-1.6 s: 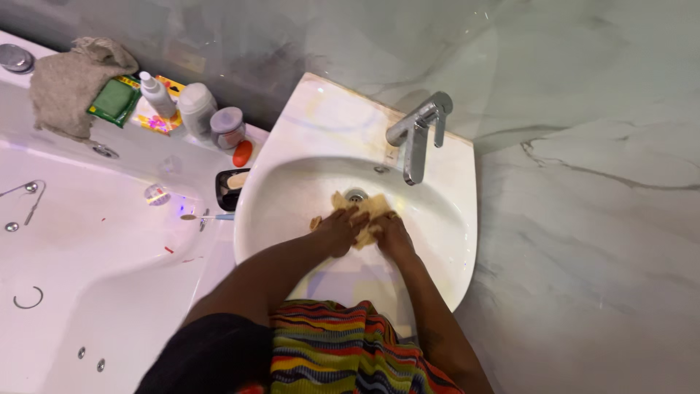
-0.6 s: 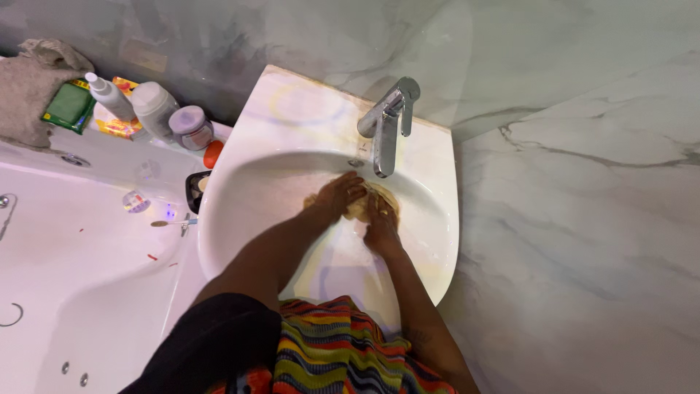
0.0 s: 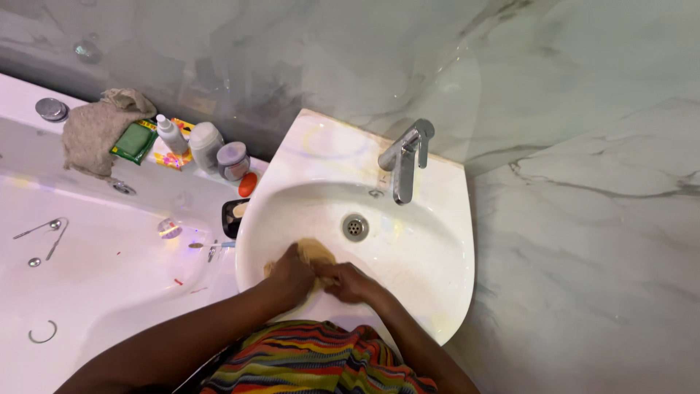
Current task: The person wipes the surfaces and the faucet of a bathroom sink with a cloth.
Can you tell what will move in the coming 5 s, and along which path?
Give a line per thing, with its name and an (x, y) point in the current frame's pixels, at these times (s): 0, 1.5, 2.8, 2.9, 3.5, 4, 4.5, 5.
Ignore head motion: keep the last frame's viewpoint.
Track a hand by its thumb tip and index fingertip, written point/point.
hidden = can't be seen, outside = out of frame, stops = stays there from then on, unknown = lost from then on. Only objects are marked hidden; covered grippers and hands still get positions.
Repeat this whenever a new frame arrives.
beige-yellow cleaning cloth: (314, 255) (410, 177) (370, 178) (378, 181) (389, 170) (391, 183) (358, 178) (381, 168)
left hand: (317, 275)/(310, 263) (403, 195)/(414, 179) (357, 175)/(360, 156) (362, 187)/(366, 164) (381, 148)/(384, 138) (380, 174)/(384, 153) (341, 152)/(342, 144) (369, 169)/(383, 153)
right hand: (325, 289)/(310, 266) (411, 205)/(411, 185) (369, 196)/(362, 170) (376, 210)/(370, 184) (421, 170)/(425, 161) (392, 188)/(398, 175) (365, 188)/(372, 168) (369, 210)/(369, 183)

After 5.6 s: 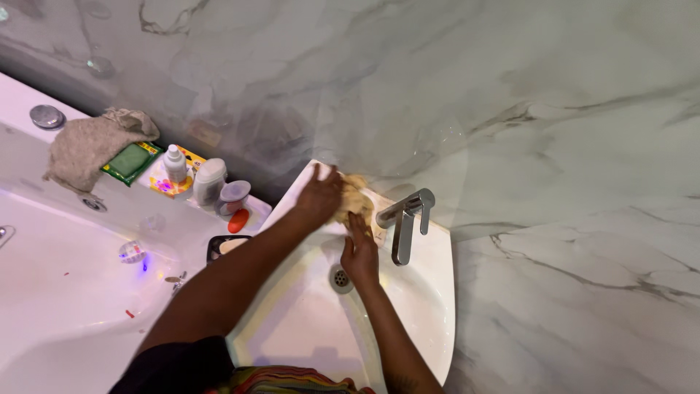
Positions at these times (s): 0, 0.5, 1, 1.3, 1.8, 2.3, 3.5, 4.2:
beige-yellow cleaning cloth: (353, 200) (307, 215) (340, 199) (370, 221) (410, 218) (407, 220) (413, 331) (343, 306)
left hand: (332, 202)/(339, 183) (280, 232)/(283, 220) (326, 211)/(335, 188) (349, 251)/(371, 237) (379, 264)/(403, 238) (386, 269)/(404, 240) (369, 360)/(400, 334) (321, 331)/(331, 319)
right hand: (349, 238)/(351, 212) (322, 239)/(321, 224) (346, 231)/(344, 215) (394, 259)/(393, 241) (385, 226)/(396, 205) (408, 232)/(417, 215) (406, 345)/(422, 337) (356, 318)/(359, 302)

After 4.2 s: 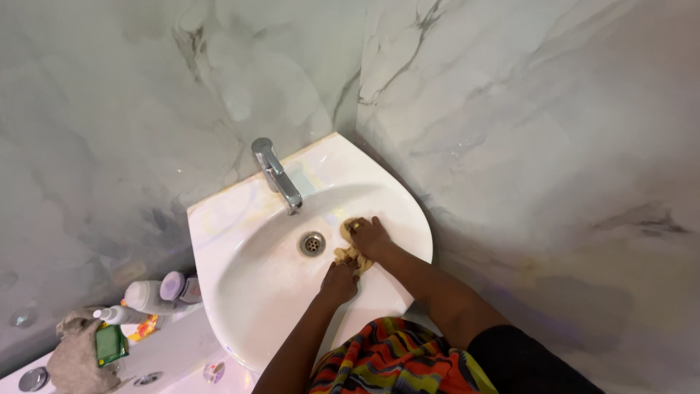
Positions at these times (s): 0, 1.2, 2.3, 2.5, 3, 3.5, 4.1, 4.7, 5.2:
beige-yellow cleaning cloth: (351, 250) (347, 283) (315, 309) (318, 309) (295, 337) (271, 326) (318, 280) (283, 279) (242, 300)
left hand: (355, 279)/(355, 264) (329, 297)/(331, 295) (298, 326)/(299, 323) (302, 332)/(304, 327) (259, 349)/(257, 342) (243, 315)/(237, 315) (287, 282)/(281, 279) (280, 320)/(280, 306) (242, 333)/(220, 309)
right hand: (366, 246)/(358, 234) (362, 282)/(357, 278) (327, 311)/(323, 302) (334, 311)/(328, 300) (317, 335)/(308, 322) (281, 338)/(271, 319) (315, 268)/(308, 254) (292, 288)/(284, 268) (263, 308)/(244, 297)

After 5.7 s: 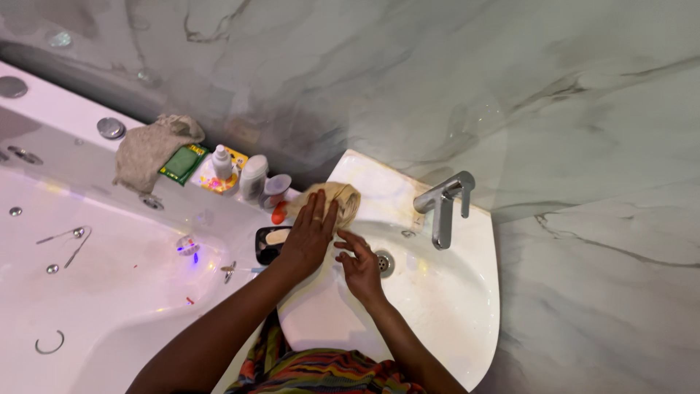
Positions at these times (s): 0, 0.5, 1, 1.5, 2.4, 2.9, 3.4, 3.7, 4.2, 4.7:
beige-yellow cleaning cloth: (332, 201) (369, 173) (359, 173) (318, 217) (302, 275) (368, 304) (369, 274) (360, 294) (352, 265) (346, 258)
left hand: (328, 232)/(332, 200) (394, 220)/(402, 191) (344, 200)/(356, 173) (298, 264)/(310, 244) (258, 299)/(292, 284) (343, 334)/(367, 322) (348, 293)/(366, 282) (341, 320)/(358, 307) (326, 266)/(345, 253) (315, 253)/(336, 236)
right hand: (343, 254)/(338, 233) (364, 259)/(360, 246) (372, 261)/(370, 247) (356, 268)/(352, 259) (372, 308)/(368, 299) (378, 328)/(374, 320) (373, 304)/(369, 287) (369, 320)/(363, 322) (346, 294)/(342, 266) (325, 279)/(328, 265)

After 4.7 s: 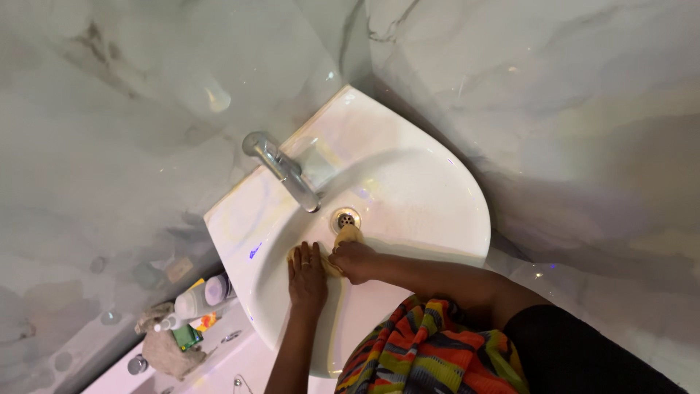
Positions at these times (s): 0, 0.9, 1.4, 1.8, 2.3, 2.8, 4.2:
beige-yellow cleaning cloth: (340, 243) (323, 211) (323, 188) (311, 162) (314, 137) (298, 117) (467, 187)
left hand: (321, 272)/(314, 245) (308, 221)/(300, 210) (307, 212)/(304, 207) (319, 207)/(311, 189) (322, 192)/(315, 165) (320, 189)/(308, 158) (448, 237)/(469, 200)
right hand: (347, 275)/(337, 265) (337, 204)/(335, 200) (324, 198)/(323, 185) (309, 170)/(300, 156) (309, 158)/(299, 148) (289, 134)/(279, 128) (488, 191)/(473, 184)

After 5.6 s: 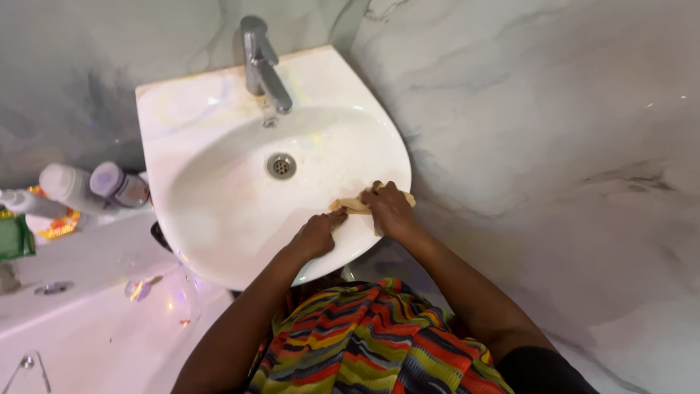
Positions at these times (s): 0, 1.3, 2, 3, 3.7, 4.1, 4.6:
beige-yellow cleaning cloth: (359, 205) (257, 260) (226, 265) (396, 200) (285, 273) (265, 281) (204, 264)
left hand: (324, 238)/(347, 214) (233, 322)/(241, 276) (224, 299)/(214, 271) (375, 222)/(383, 210) (281, 290)/(264, 276) (271, 281)/(276, 271) (209, 260)/(187, 255)
right hand: (372, 206)/(363, 198) (285, 264)/(276, 263) (248, 276)/(234, 273) (396, 212)/(397, 210) (318, 294)/(300, 278) (297, 292)/(282, 285) (312, 276)/(300, 278)

